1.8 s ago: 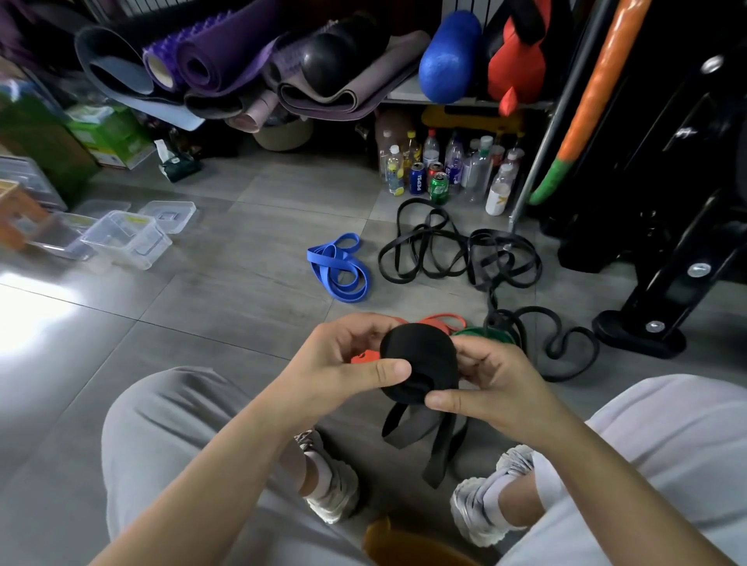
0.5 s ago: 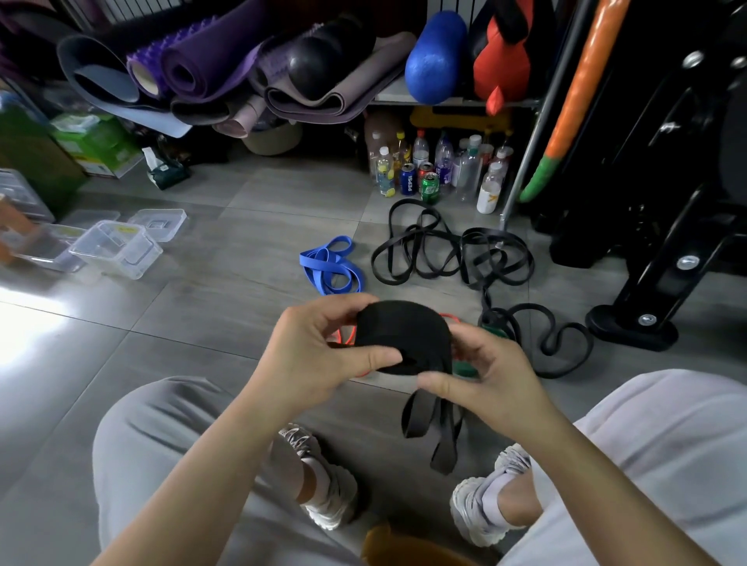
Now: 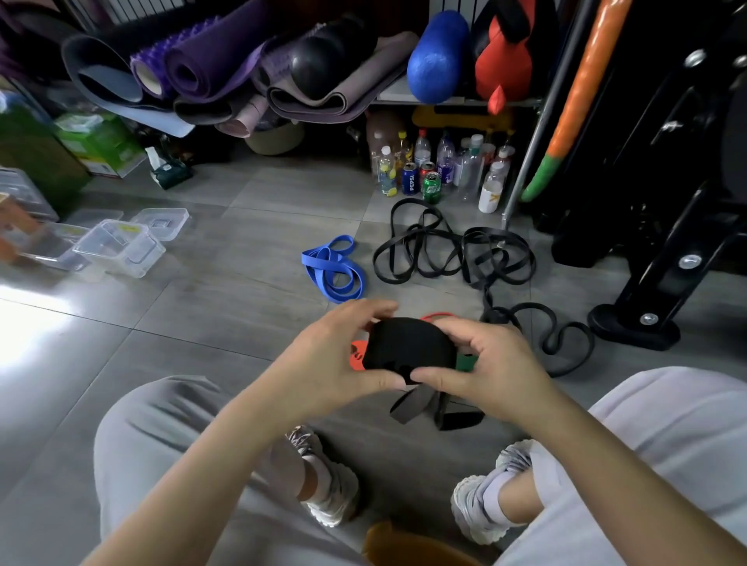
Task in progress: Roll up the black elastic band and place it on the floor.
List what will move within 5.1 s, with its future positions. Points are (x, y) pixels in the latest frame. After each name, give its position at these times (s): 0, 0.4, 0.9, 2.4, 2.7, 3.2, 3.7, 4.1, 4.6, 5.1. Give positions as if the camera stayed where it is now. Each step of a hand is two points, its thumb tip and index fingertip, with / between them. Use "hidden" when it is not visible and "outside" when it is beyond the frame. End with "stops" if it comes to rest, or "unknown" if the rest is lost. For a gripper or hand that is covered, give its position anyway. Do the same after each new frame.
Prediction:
black elastic band: (410, 349) (400, 334) (397, 301) (403, 292) (394, 271) (396, 282) (407, 313) (389, 285) (409, 319) (415, 333)
left hand: (406, 381)/(405, 313) (401, 363)/(399, 310) (408, 334)/(385, 270) (398, 319)/(402, 281) (395, 296)/(396, 250) (402, 310)/(390, 271) (410, 351)/(394, 311) (400, 307)/(399, 257) (417, 351)/(406, 268) (425, 352)/(447, 277)
right hand: (409, 375)/(410, 338) (413, 381)/(412, 329) (401, 338)/(402, 296) (415, 338)/(413, 287) (412, 315)/(413, 266) (411, 319)/(415, 281) (404, 344)/(406, 300) (413, 340)/(407, 286) (421, 344)/(418, 304) (441, 361)/(434, 317)

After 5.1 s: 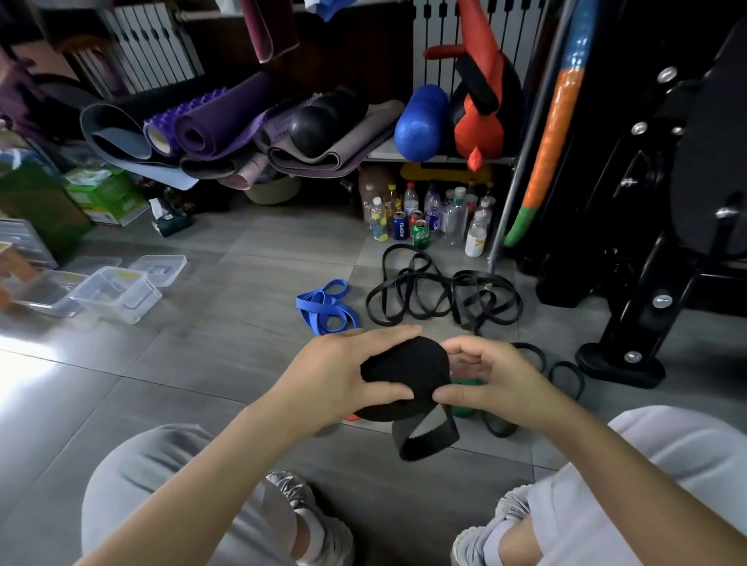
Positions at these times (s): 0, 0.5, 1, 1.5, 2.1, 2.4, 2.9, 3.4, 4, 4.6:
black elastic band: (405, 373) (397, 344) (398, 360) (393, 341) (397, 342) (396, 367) (385, 355) (371, 342) (361, 355) (376, 364)
left hand: (414, 391)/(431, 321) (401, 355)/(384, 295) (405, 378)/(405, 316) (393, 355)/(375, 302) (399, 341)/(377, 316) (413, 374)/(401, 329) (398, 354)/(377, 325) (366, 323)/(363, 324) (355, 335)/(354, 341) (362, 346)/(361, 354)
right hand: (430, 400)/(422, 358) (423, 374)/(418, 331) (415, 381)/(412, 336) (426, 362)/(425, 326) (433, 358)/(428, 314) (424, 369)/(409, 327) (430, 361)/(414, 330) (404, 357)/(418, 338) (403, 354)/(413, 342) (416, 359)/(402, 351)

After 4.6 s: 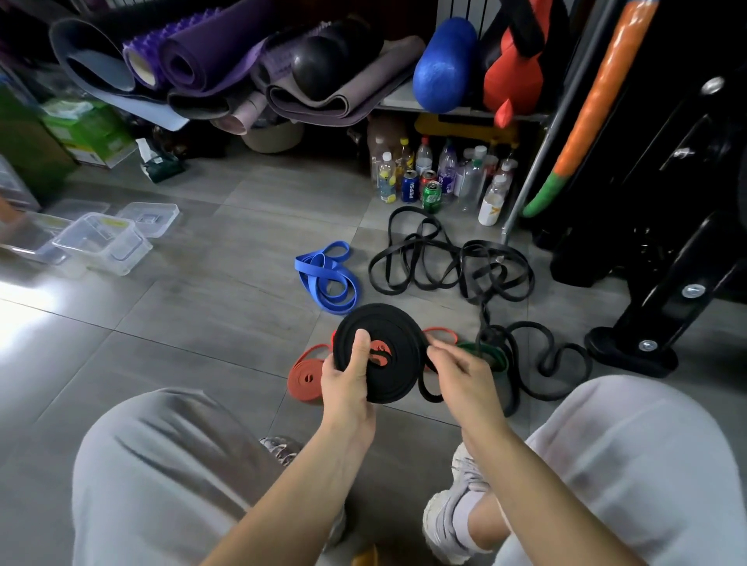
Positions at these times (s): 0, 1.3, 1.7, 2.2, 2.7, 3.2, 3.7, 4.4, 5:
black elastic band: (381, 351) (358, 418) (360, 416) (354, 408) (360, 411) stops
black elastic band: (535, 357) (535, 357) (535, 357) (535, 357) (535, 365) (536, 318) (573, 246) (612, 103) (454, 368)
left hand: (367, 332)/(364, 336) (352, 420)/(351, 415) (349, 408)/(338, 405) (390, 388)/(379, 382) (428, 377)/(418, 378) (519, 319)/(522, 280) (645, 164)/(650, 149) (530, 45)/(517, 33) (460, 278)/(454, 260)
right hand: (427, 349)/(412, 340) (363, 408)/(367, 392) (364, 409)/(369, 385) (458, 373)/(462, 367) (503, 369)/(507, 376) (537, 300)/(537, 292) (562, 248)/(591, 203) outside (469, 387)/(474, 339)

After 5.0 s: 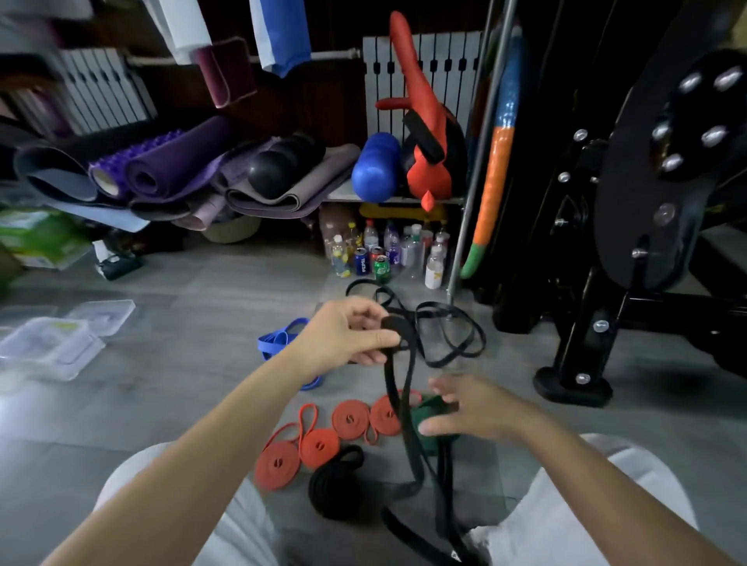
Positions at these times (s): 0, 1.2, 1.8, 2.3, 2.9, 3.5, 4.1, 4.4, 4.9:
black elastic band: (411, 420) (421, 404) (415, 401) (407, 389) (409, 423) (411, 393) (411, 429) (401, 396) (411, 396)
left hand: (394, 337)/(387, 324) (402, 418)/(400, 406) (405, 412)/(399, 374) (403, 402)/(403, 376) (400, 430)/(404, 409) (405, 409)/(407, 388) (412, 427)/(423, 394) (392, 405)/(400, 379) (403, 410)/(400, 365)
right hand: (417, 431)/(420, 389) (414, 419)/(419, 394) (405, 418)/(405, 403) (404, 413)/(402, 386) (403, 442)/(398, 423) (412, 424)/(409, 401) (404, 446)/(405, 421) (406, 430)/(406, 399) (405, 419)/(402, 390)

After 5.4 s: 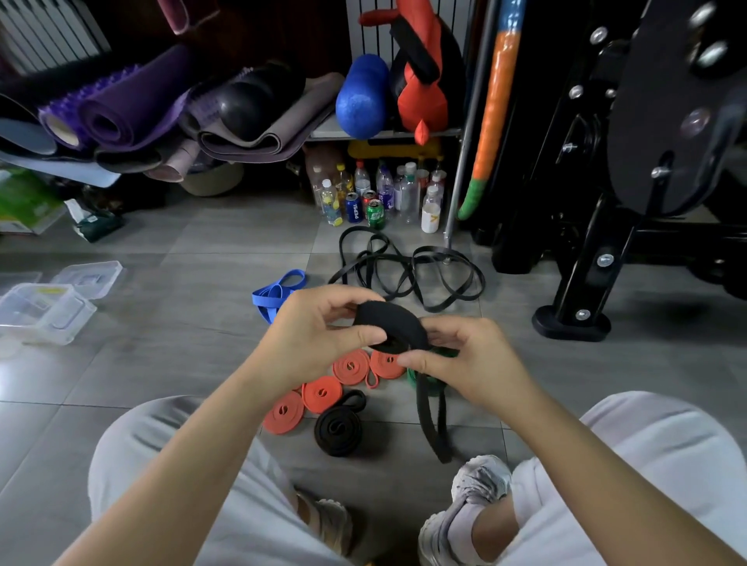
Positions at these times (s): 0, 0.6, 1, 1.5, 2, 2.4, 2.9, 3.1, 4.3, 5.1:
black elastic band: (392, 327) (399, 335) (403, 307) (405, 358) (406, 345) (404, 360) (400, 320) (405, 335) (410, 360) (409, 341)
left hand: (384, 334)/(393, 306) (396, 347)/(404, 319) (400, 319)/(399, 287) (408, 365)/(416, 344) (392, 350)/(391, 328) (406, 367)/(410, 344) (387, 330)/(387, 300) (404, 354)/(403, 299) (409, 358)/(415, 334) (384, 338)/(391, 311)
right hand: (390, 364)/(389, 328) (398, 356)/(393, 333) (409, 337)/(410, 307) (405, 375)/(401, 350) (416, 366)/(414, 340) (410, 380)/(408, 352) (409, 347)/(406, 325) (416, 356)/(409, 335) (405, 375)/(404, 360) (427, 379)/(425, 345)

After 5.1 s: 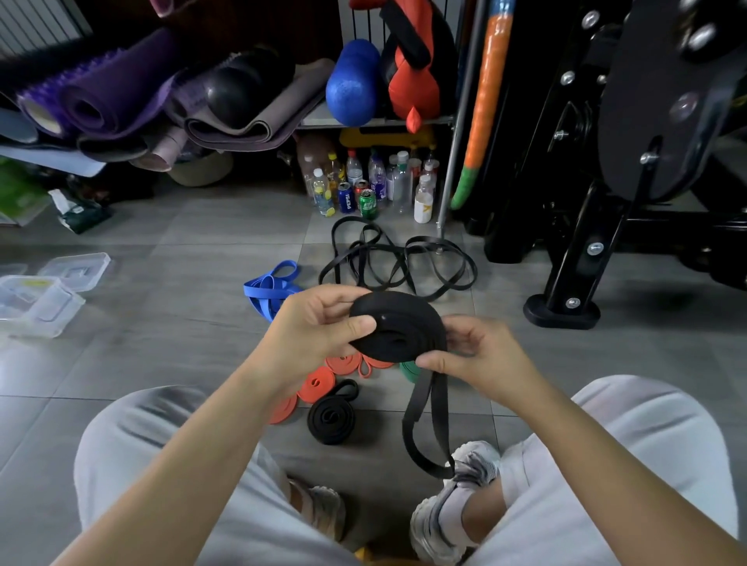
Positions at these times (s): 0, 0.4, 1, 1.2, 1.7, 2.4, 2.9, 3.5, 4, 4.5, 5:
black elastic band: (397, 327) (386, 337) (384, 299) (385, 289) (394, 327) (389, 307) (377, 302) (322, 265) (295, 259) (270, 285) (310, 310)
left hand: (372, 324)/(379, 297) (371, 343)/(373, 302) (371, 301)/(379, 270) (360, 294)/(366, 266) (384, 321)/(393, 295) (365, 319)/(364, 291) (369, 300)/(385, 269) (299, 263)/(304, 226) (274, 255)/(276, 219) (254, 279)/(256, 252) (305, 307)/(319, 283)
right hand: (415, 364)/(414, 330) (398, 360)/(397, 334) (404, 326)/(401, 291) (412, 318)/(407, 279) (392, 338)/(394, 312) (409, 324)/(406, 294) (425, 340)/(427, 321) (399, 343)/(413, 329) (425, 321)/(429, 326) (469, 323)/(459, 327) (426, 326)/(425, 333)

